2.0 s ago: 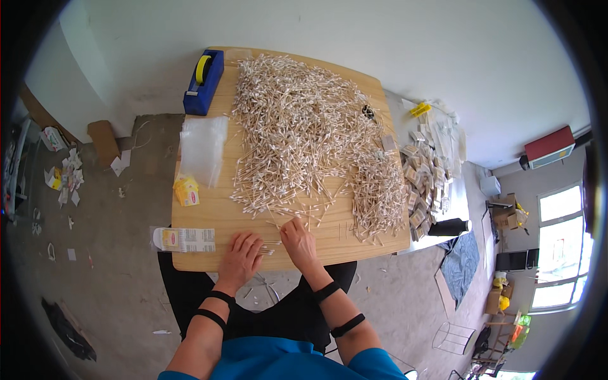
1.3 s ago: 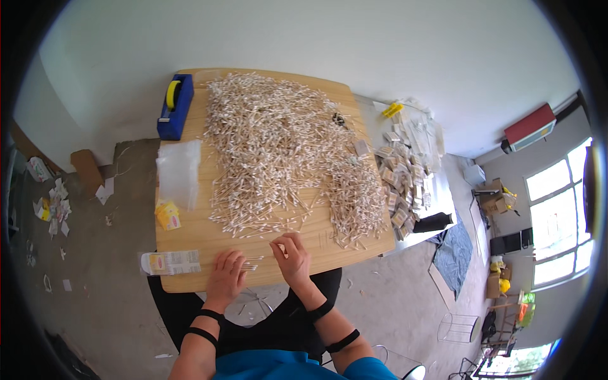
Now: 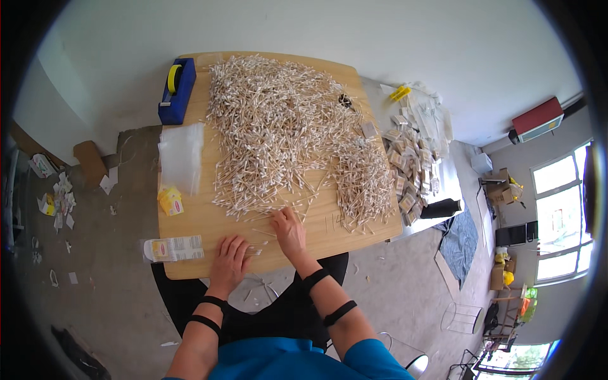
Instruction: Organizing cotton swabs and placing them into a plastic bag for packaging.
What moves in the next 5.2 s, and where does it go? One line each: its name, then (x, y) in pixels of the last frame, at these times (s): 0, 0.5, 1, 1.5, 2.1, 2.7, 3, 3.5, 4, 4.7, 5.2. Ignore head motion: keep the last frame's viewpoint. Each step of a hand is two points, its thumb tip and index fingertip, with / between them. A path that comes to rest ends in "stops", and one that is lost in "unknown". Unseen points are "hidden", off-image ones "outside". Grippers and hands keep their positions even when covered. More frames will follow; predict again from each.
right hand: (271, 221)/(274, 220) (271, 237)/(273, 233) (266, 234)/(267, 230) (262, 227)/(263, 225) (263, 229)/(262, 226) (257, 226)/(256, 222) (265, 227)/(268, 225) (269, 225)/(271, 222) (275, 230)/(277, 226) (274, 224)/(276, 222) (268, 228)/(270, 224)

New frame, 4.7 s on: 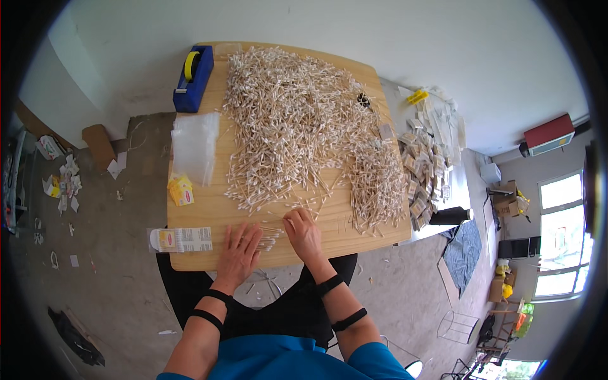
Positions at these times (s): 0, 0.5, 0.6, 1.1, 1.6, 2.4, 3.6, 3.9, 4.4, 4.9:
small bunch of cotton swabs: (267, 238) (267, 237) (267, 238) (257, 242) (256, 241) (255, 238) (222, 240) stops
left hand: (257, 254)/(260, 231) (257, 253)/(259, 231) (256, 254)/(259, 231) (252, 256)/(245, 225) (246, 233)/(233, 212) (253, 245)/(244, 217) (216, 231)/(210, 213) (197, 231)/(197, 217) (223, 264)/(226, 252) (226, 261)/(228, 250)
right hand: (285, 220)/(288, 218) (279, 224)/(281, 220) (286, 218)/(289, 212) (274, 239)/(273, 226) (270, 234)/(271, 222) (268, 242)/(275, 229) (239, 234)/(235, 223) (255, 236)/(254, 225) (244, 263)/(239, 253) (243, 262)/(237, 248)

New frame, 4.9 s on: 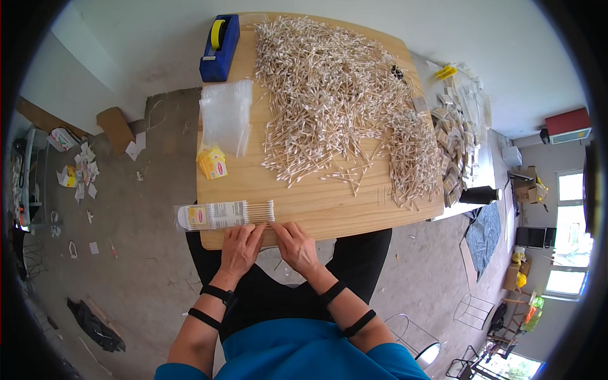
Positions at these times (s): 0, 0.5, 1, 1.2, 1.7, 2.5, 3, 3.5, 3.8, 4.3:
small bunch of cotton swabs: (259, 212) (260, 211) (259, 211) (259, 211) (259, 212) (260, 216) (260, 216) (249, 214) (244, 215) (235, 213)
left hand: (261, 238)/(264, 225) (262, 238)/(262, 219) (262, 238)/(263, 219) (263, 238)/(263, 219) (267, 237)/(261, 213) (265, 234)/(249, 199) (254, 212)/(244, 191) (241, 204)/(235, 187) (224, 209)/(219, 189) (253, 257)/(235, 222)
right hand: (280, 238)/(274, 222) (278, 237)/(272, 221) (278, 234)/(274, 216) (276, 233)/(273, 212) (275, 234)/(272, 213) (281, 230)/(277, 215) (281, 207)/(279, 193) (261, 205)/(256, 192) (262, 215)/(265, 192) (245, 226)/(246, 199)

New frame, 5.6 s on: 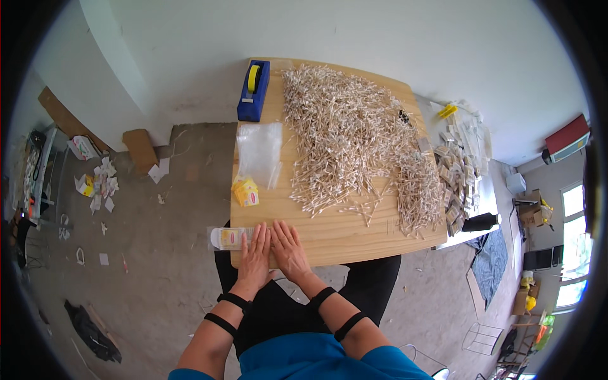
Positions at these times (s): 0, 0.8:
left hand: (276, 272)/(269, 230) (253, 268)/(235, 229)

